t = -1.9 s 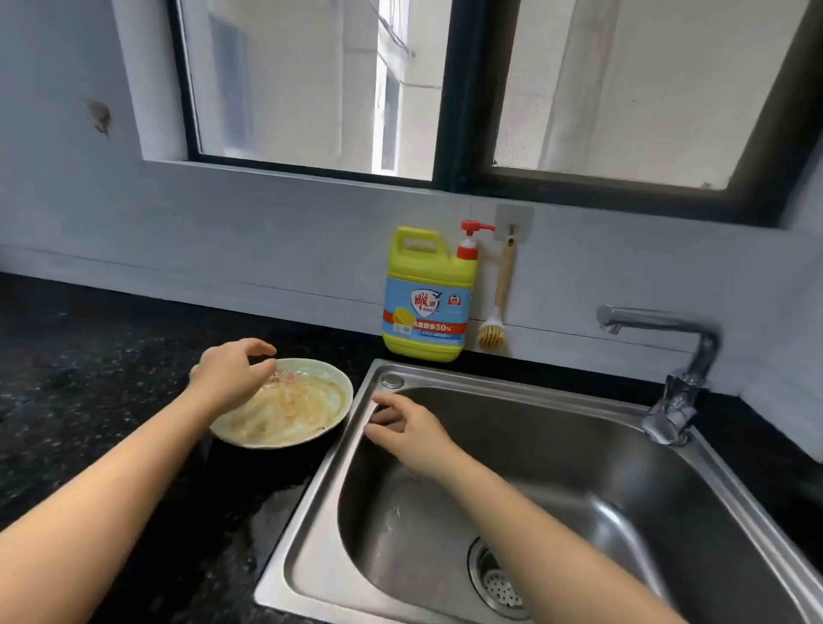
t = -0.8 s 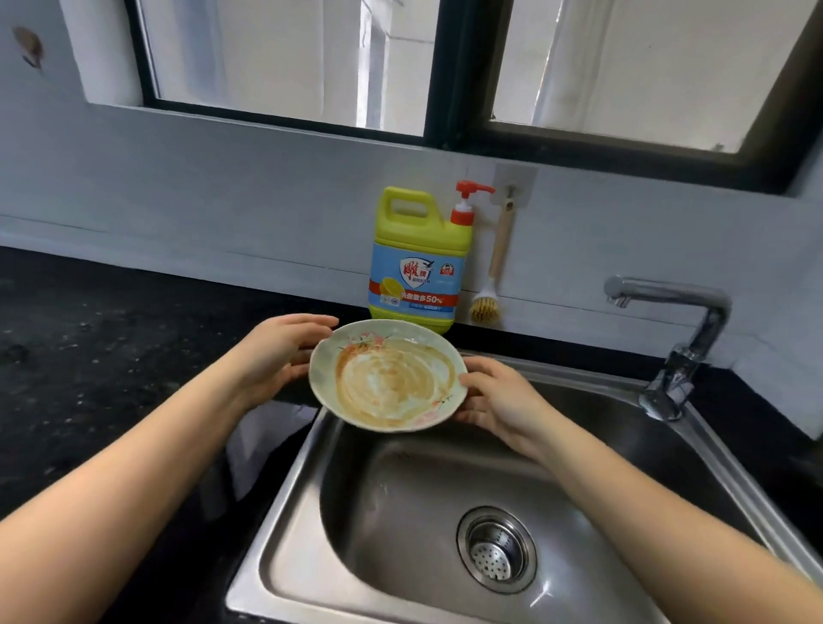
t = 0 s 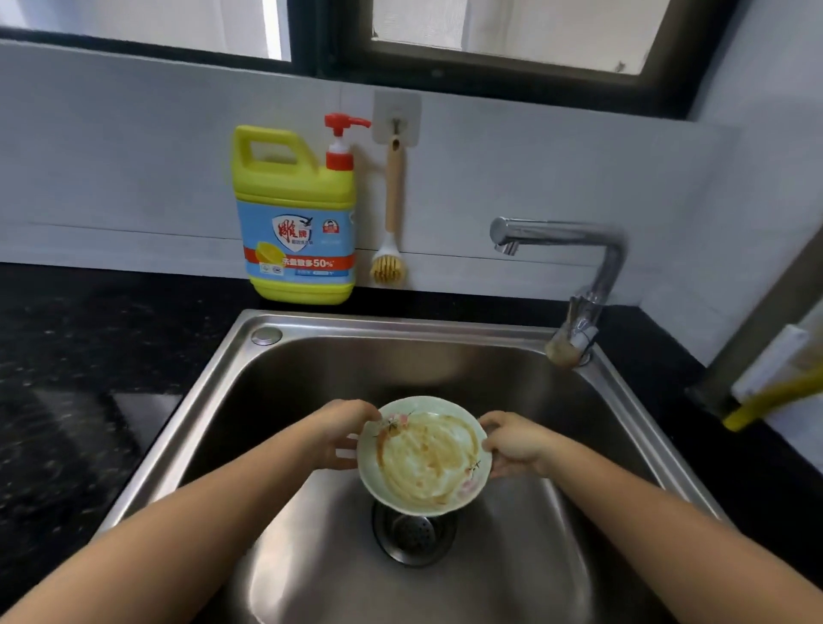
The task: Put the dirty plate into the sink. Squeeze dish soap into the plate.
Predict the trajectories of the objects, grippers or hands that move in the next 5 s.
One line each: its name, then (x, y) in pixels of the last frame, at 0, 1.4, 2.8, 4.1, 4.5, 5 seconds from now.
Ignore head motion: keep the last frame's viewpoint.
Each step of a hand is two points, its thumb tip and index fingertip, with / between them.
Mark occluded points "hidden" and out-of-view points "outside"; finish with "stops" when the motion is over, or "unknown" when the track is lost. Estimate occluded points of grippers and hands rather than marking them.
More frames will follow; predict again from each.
pale green floral plate: (424, 455) (466, 470) stops
yellow dish soap pump bottle: (297, 221) (297, 221) (318, 300) (313, 499) (310, 502) (311, 491)
left hand: (378, 424)/(382, 425) (373, 272)/(375, 268) (320, 196)/(312, 170) (381, 390)/(387, 369) (377, 398)/(385, 374) (362, 397)/(376, 373)
right hand: (488, 448)/(469, 436) (417, 309)/(422, 329) (429, 315)/(419, 316) (411, 393)/(403, 380) (410, 401)/(402, 387) (406, 381)/(403, 352)

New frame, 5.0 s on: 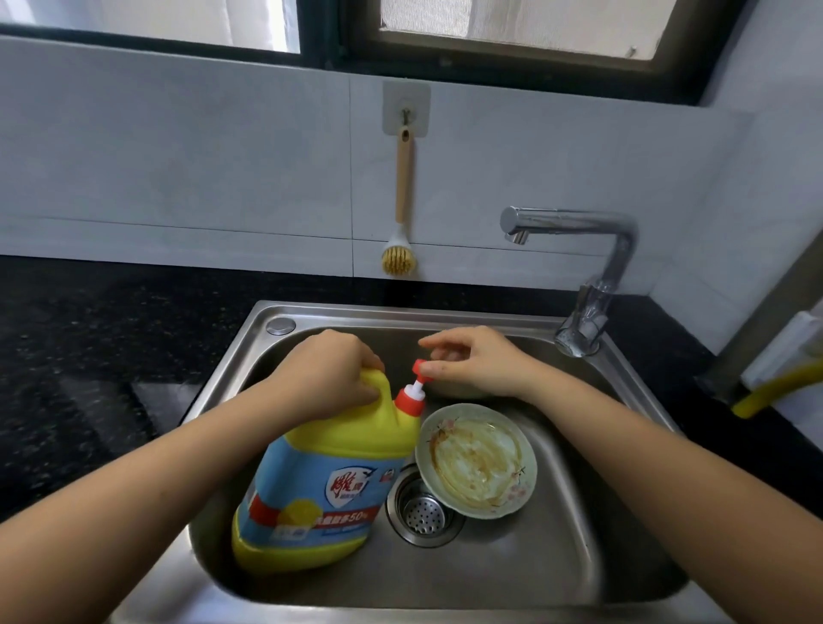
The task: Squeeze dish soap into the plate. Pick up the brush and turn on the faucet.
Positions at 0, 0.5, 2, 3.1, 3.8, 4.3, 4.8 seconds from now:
yellow dish soap pump bottle: (328, 473) (367, 377) (298, 214) stops
wooden-handled dish brush: (403, 203) (403, 203) (403, 203) (402, 204) (422, 290) (471, 365) (502, 426)
left hand: (376, 384)/(389, 361) (376, 301)/(394, 272) (266, 155)/(236, 129) (327, 252)/(325, 244) (387, 351)/(383, 330) (431, 374)/(436, 361) (463, 347)/(460, 370)
right hand: (419, 369)/(415, 341) (402, 400)/(393, 348) (320, 216)/(336, 196) (398, 179)/(409, 193) (424, 279)/(417, 289) (474, 397)/(469, 349) (473, 407)/(474, 416)

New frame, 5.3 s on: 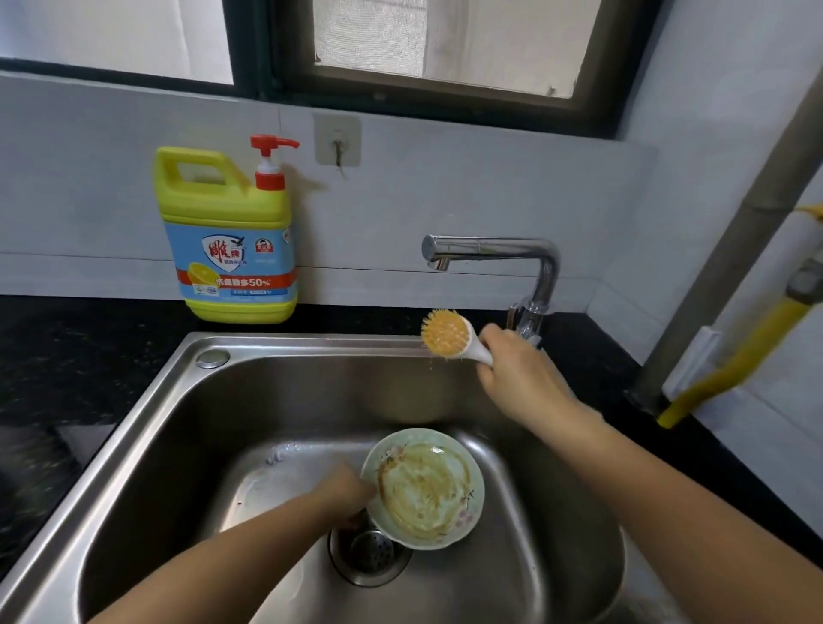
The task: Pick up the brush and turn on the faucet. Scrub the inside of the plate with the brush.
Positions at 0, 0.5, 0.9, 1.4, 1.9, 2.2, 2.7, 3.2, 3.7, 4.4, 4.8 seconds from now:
pale green floral plate: (423, 489) (414, 488) (413, 434) (396, 373) (382, 343) (385, 343) (384, 350) (372, 373) (366, 416) (370, 418) (383, 436)
wooden-handled dish brush: (504, 362) (526, 342) (517, 329) (522, 330) (518, 330) (517, 329) (517, 329) (513, 333) (473, 413) (473, 427) (456, 407)
left hand: (373, 489)/(368, 500) (363, 482)/(371, 476) (351, 442)/(364, 424) (335, 396)/(344, 379) (320, 363)/(329, 346) (323, 362)/(331, 348) (322, 368)/(332, 350) (309, 395)/(315, 378) (301, 445)/(305, 424) (299, 438)/(308, 419) (308, 449)/(321, 432)
right hand: (479, 357)/(482, 351) (507, 335)/(509, 298) (497, 317)/(508, 314) (497, 313)/(503, 316) (496, 316)/(506, 316) (496, 319)/(507, 316) (494, 316)/(505, 314) (497, 323)/(506, 302) (471, 433)/(437, 405) (415, 441)/(391, 396) (405, 421)/(398, 386)

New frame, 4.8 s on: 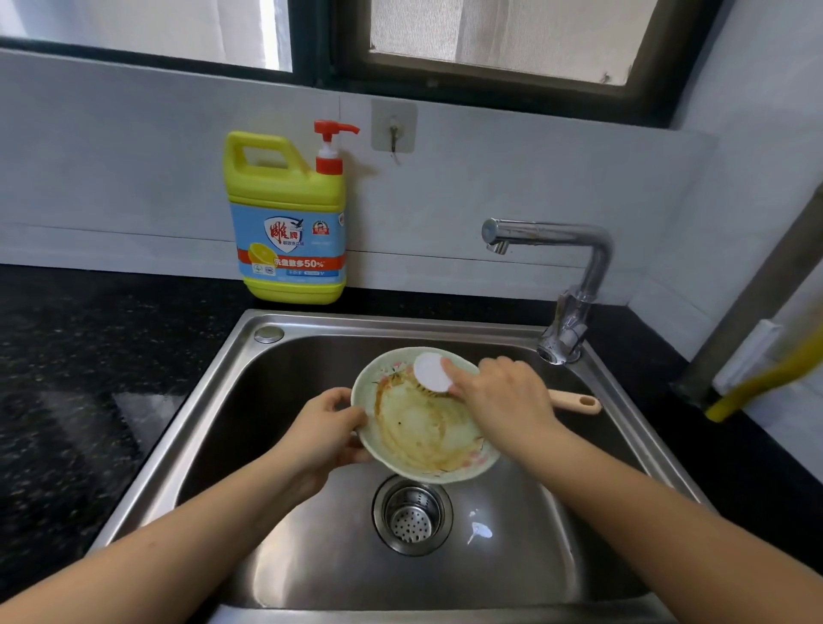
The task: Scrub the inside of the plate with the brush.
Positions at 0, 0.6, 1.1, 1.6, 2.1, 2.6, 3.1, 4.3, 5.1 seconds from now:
pale green floral plate: (426, 416) (424, 416) (420, 406) (429, 405) (432, 406) (430, 404) (404, 376) (403, 380) (418, 395)
wooden-handled dish brush: (504, 390) (480, 380) (482, 427) (457, 404) (486, 385) (502, 385) (505, 382) (457, 398) (454, 376)
left hand: (363, 421)/(375, 406) (363, 426)/(382, 410) (357, 418)/(380, 400) (368, 419)/(388, 403) (375, 417)/(397, 398) (374, 410)/(387, 388) (358, 408)/(363, 377) (354, 406)/(368, 382) (375, 412)/(388, 390)
right hand: (453, 401)/(447, 367) (423, 370)/(418, 341) (414, 432)/(409, 401) (397, 396)/(390, 369) (432, 360)/(429, 330) (464, 363)/(447, 326) (469, 388)/(432, 380) (439, 410)/(394, 400) (424, 385)/(392, 379)

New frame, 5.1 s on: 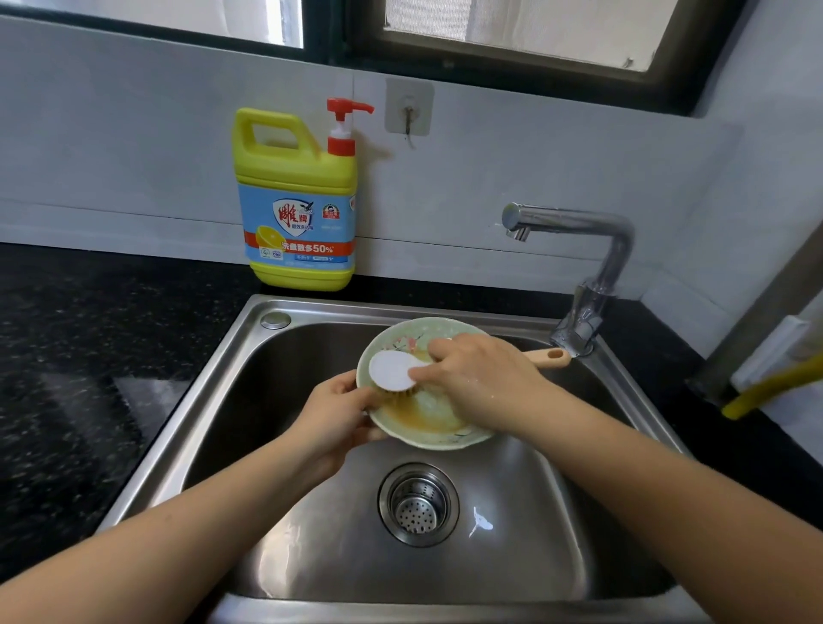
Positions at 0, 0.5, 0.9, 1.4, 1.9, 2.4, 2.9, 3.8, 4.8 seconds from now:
pale green floral plate: (430, 385) (435, 387) (429, 394) (432, 389) (436, 390) (421, 373) stops
wooden-handled dish brush: (468, 365) (475, 352) (469, 372) (494, 370) (477, 384) (514, 370) (478, 416) (521, 377) (480, 359)
left hand: (385, 400)/(399, 379) (379, 402)/(399, 380) (377, 396)/(396, 370) (371, 397)/(397, 370) (375, 400)/(400, 374) (363, 390)/(384, 365) (368, 389)/(383, 363) (370, 392)/(385, 358) (390, 404)/(384, 354)
right hand: (437, 374)/(403, 367) (441, 358)/(407, 353) (460, 392)/(417, 387) (471, 388)/(452, 364) (444, 387)/(424, 363) (500, 388)/(492, 377) (433, 412)/(401, 386) (490, 368)/(475, 350) (448, 341)/(431, 316)

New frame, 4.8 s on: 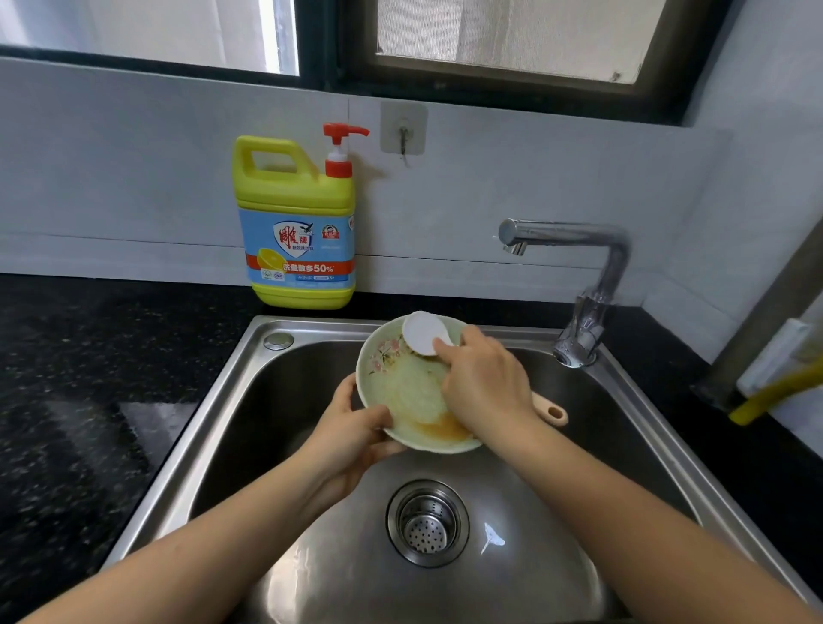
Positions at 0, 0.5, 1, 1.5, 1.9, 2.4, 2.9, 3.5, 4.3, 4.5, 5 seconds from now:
pale green floral plate: (427, 385) (424, 388) (425, 384) (427, 387) (427, 384) (419, 374) (416, 370) (424, 376) (426, 386) (432, 392) (421, 398)
wooden-handled dish brush: (484, 373) (462, 393) (484, 366) (462, 395) (454, 395) (507, 367) (508, 381) (463, 395) (460, 366) (483, 349) (536, 426)
left hand: (395, 422)/(387, 372) (391, 425)/(381, 372) (392, 420)/(382, 368) (389, 423)/(382, 372) (387, 420)/(383, 369) (386, 413)/(374, 359) (384, 409)/(374, 355) (387, 415)/(389, 363) (387, 419)/(399, 381) (388, 423)/(401, 385) (374, 424)/(386, 379)
right hand: (451, 357)/(433, 332) (421, 389)/(403, 364) (450, 354)/(433, 332) (432, 434)/(417, 396) (413, 416)/(401, 384) (495, 383)/(478, 365) (479, 385)/(457, 350) (428, 434)/(408, 397) (415, 363)/(390, 352) (460, 355)/(440, 339) (482, 427)/(457, 423)

